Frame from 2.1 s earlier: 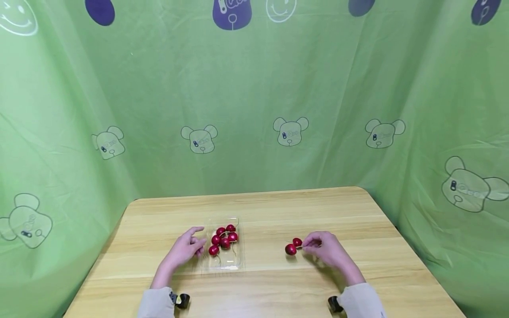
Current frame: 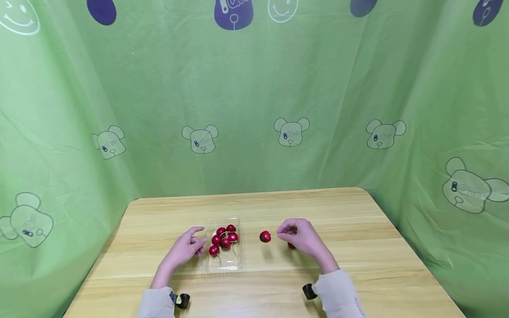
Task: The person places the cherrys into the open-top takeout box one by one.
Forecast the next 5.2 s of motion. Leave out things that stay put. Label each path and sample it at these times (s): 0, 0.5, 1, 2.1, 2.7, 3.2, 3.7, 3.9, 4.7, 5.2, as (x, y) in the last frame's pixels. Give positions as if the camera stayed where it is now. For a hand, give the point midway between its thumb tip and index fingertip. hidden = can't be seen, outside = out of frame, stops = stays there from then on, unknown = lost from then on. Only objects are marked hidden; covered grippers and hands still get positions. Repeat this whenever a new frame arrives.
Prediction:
red cherry with stem: (265, 237) (253, 237) (245, 239) (234, 241) (230, 243) (227, 246) (228, 248) (230, 248) stops
right hand: (290, 233) (278, 233) (270, 235) (259, 236) (255, 239) (252, 242) stops

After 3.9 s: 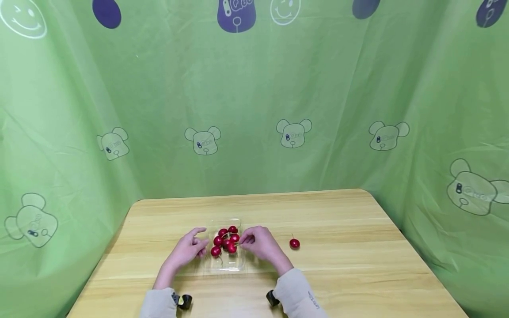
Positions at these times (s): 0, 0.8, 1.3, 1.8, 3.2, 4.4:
right hand: (253, 245) (253, 244) (254, 244) (265, 234) (303, 231) (307, 234)

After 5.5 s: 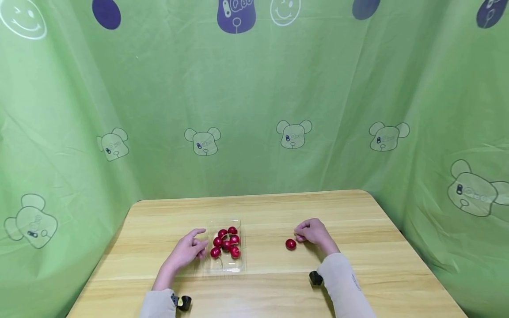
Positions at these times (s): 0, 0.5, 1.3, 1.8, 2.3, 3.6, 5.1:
red cherry with stem: (290, 245) (287, 243) (277, 237) (268, 238) (257, 239) (228, 250) (225, 253)
right hand: (307, 230) (305, 229) (296, 222) (285, 222) (274, 222) (245, 232) (242, 238)

